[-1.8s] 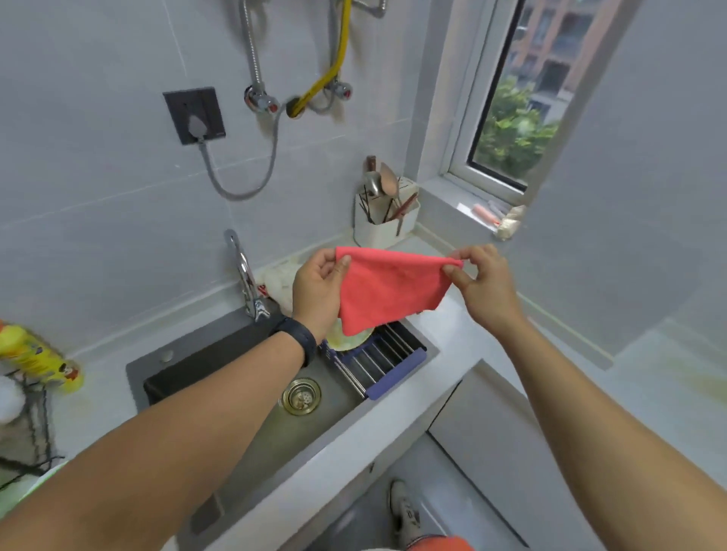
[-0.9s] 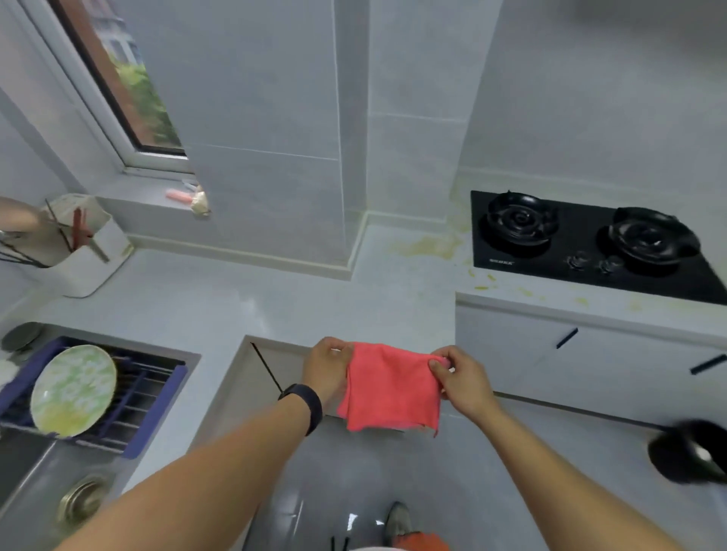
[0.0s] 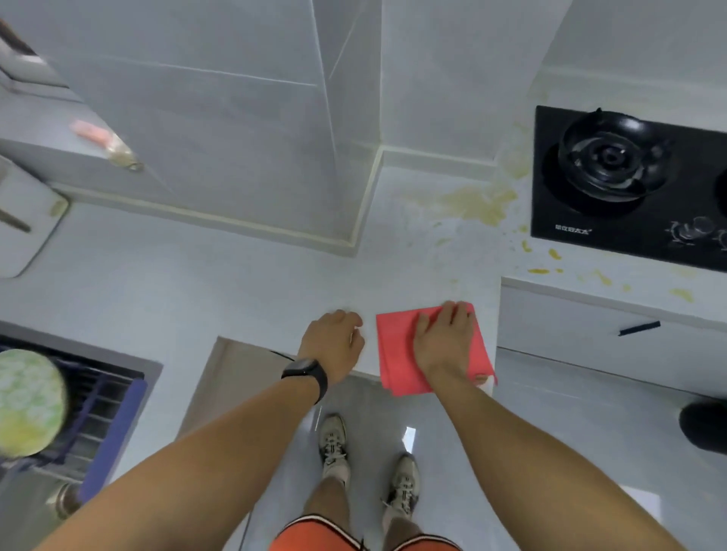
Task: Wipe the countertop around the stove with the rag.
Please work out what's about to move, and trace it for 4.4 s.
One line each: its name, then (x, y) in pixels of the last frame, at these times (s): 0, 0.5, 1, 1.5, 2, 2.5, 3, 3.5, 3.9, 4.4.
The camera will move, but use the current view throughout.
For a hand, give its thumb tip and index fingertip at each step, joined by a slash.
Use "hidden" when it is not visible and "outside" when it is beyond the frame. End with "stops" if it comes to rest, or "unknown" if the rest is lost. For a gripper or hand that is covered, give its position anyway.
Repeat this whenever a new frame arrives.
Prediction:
red cleaning rag: (429, 349) (433, 319) (426, 251) (415, 212) (398, 226) (416, 287) (405, 228) (401, 199) (390, 240) (438, 319)
left hand: (355, 329)/(358, 322) (366, 289)/(361, 288) (371, 290)/(361, 287) (371, 289)/(360, 288) (369, 286)/(359, 285) (359, 287)/(354, 287) (361, 289)/(353, 287) (363, 288)/(353, 288) (356, 292)/(350, 286) (366, 300)/(362, 290)
right hand: (426, 315)/(451, 308) (411, 298)/(442, 275) (402, 237)/(424, 212) (397, 191)/(414, 173) (376, 217)/(384, 189) (393, 277)/(405, 245) (385, 222)/(392, 194) (379, 188)/(386, 169) (366, 232)/(377, 208) (414, 310)/(425, 276)

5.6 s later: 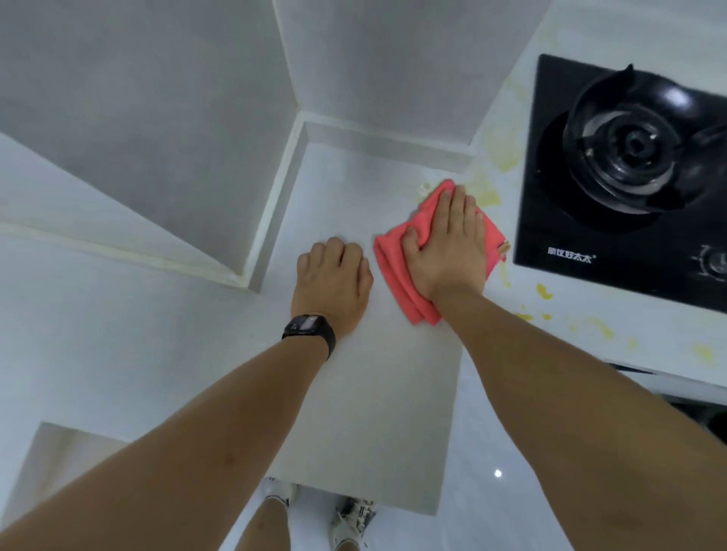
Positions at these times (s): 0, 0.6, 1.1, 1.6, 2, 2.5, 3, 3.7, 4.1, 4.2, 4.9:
red cleaning rag: (438, 251) (412, 224) (438, 277) (436, 264) (409, 220) (431, 279) (469, 299) (465, 247) (465, 234) (467, 234) (455, 241)
left hand: (357, 262)/(347, 265) (359, 260)/(350, 263) (362, 262)/(350, 264) (355, 266)/(349, 264) (357, 265)/(351, 261) (361, 265)/(353, 266) (422, 205)/(413, 212) (404, 204)/(397, 208) (406, 200)/(397, 201) (406, 199)/(399, 201) (368, 197)/(377, 192)
right hand: (416, 228)/(455, 193) (378, 219)/(383, 170) (415, 256)/(448, 218) (411, 245)/(438, 203) (380, 210)/(388, 169) (405, 270)/(419, 227) (445, 284)/(460, 237) (439, 231)/(453, 188) (441, 214)/(450, 178) (446, 216)/(454, 188) (424, 238)/(435, 194)

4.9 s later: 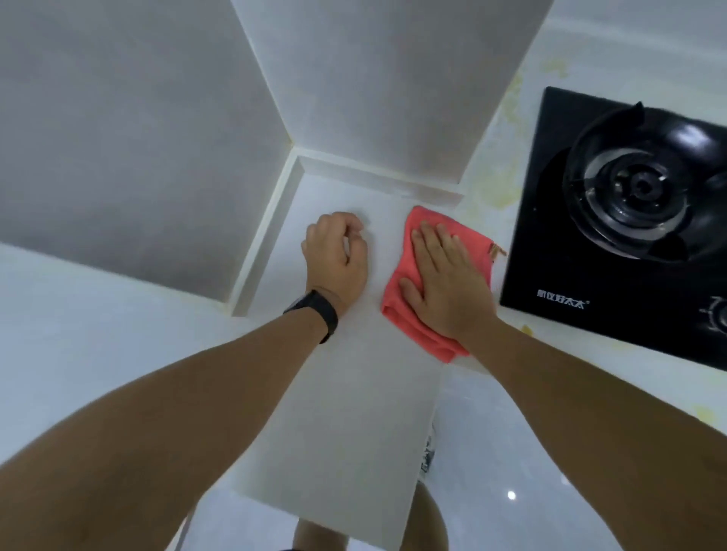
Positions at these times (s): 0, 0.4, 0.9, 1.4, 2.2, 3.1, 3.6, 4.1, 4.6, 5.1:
red cleaning rag: (438, 281) (336, 308) (345, 433) (271, 442) (363, 493) (301, 374) (83, 366) outside outside (131, 313)
left hand: (348, 238)/(358, 232) (271, 319)/(277, 316) (277, 430)/(283, 428) (166, 461)/(176, 452) (239, 449)/(245, 448) (211, 369)/(218, 373) (24, 347)/(34, 353) outside outside (22, 328)/(38, 337)
right hand: (406, 276)/(421, 232) (297, 320)/(300, 271) (313, 446)/(307, 390) (235, 447)/(256, 394) (331, 497)/(347, 440) (270, 371)/(271, 328) (69, 334)/(54, 288) outside (2, 272)/outside (149, 313)/(132, 301)

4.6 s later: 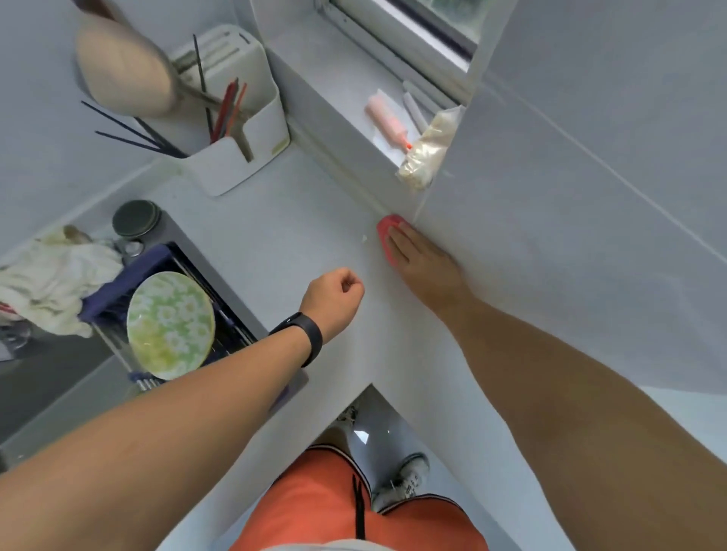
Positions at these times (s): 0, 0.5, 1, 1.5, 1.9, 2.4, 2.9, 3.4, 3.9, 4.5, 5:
red cleaning rag: (392, 239) (505, 349) (645, 461) outside outside outside outside outside outside outside outside
left hand: (356, 286)/(360, 293) (471, 335)/(470, 343) (573, 444)/(571, 451) outside outside outside outside outside outside/(719, 394) (714, 386)/(702, 372) (705, 385)/(698, 373)
right hand: (406, 257)/(386, 239) (527, 360)/(507, 339) (664, 469)/(642, 430) outside outside outside outside outside outside outside outside

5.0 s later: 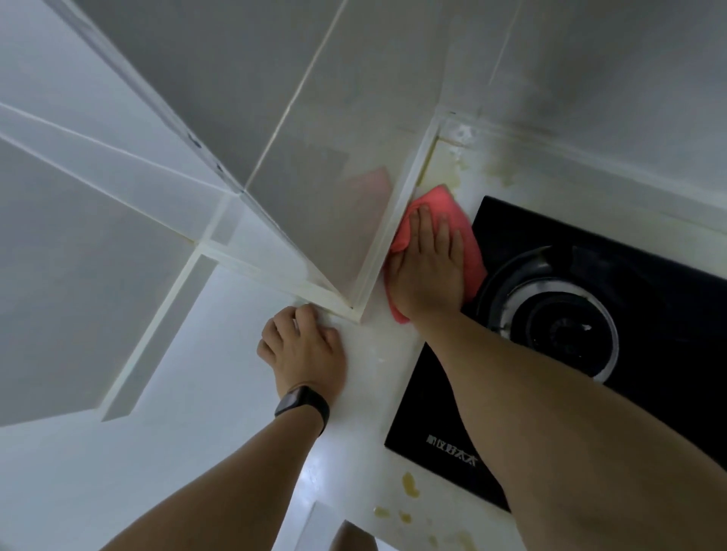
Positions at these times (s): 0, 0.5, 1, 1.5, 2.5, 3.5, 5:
red cleaning rag: (433, 250) (422, 279) (423, 271) (443, 226) (456, 213) (459, 187) (444, 212)
right hand: (399, 246)/(418, 215) (389, 275)/(408, 241) (394, 265)/(412, 228) (410, 222)/(425, 188) (421, 206)/(432, 176) (427, 177)/(443, 145) (413, 217)/(425, 182)

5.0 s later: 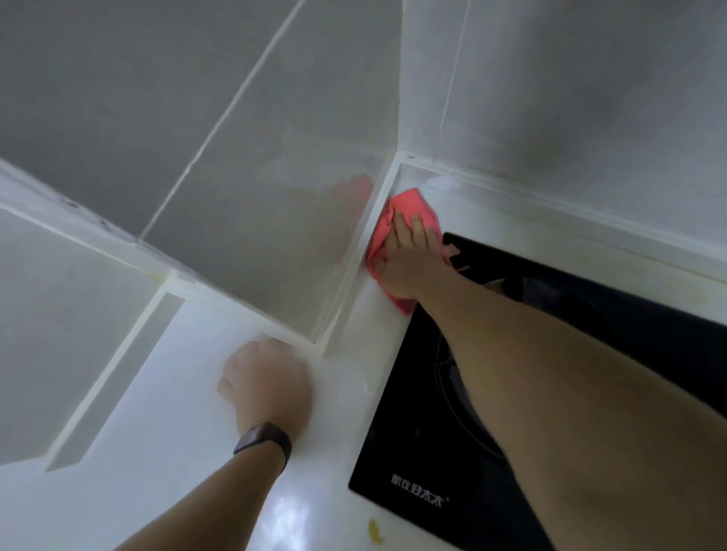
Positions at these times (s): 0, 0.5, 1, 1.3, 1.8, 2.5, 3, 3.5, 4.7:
red cleaning rag: (408, 247) (365, 357) (395, 260) (399, 203) (373, 250) (273, 458) (243, 481) (320, 528) outside
left hand: (283, 372)/(279, 361) (288, 368)/(276, 352) (285, 368)/(278, 355) (286, 369)/(279, 357) (287, 365)/(277, 351) (181, 500)/(187, 486) outside/(166, 540) (242, 549)/(249, 518) outside/(340, 496)
right hand: (379, 252)/(390, 219) (331, 367)/(352, 321) (366, 269)/(380, 237) (396, 183)/(388, 187) (366, 239)/(368, 212) (259, 457)/(267, 410) (211, 507)/(226, 446) outside/(283, 510) outside

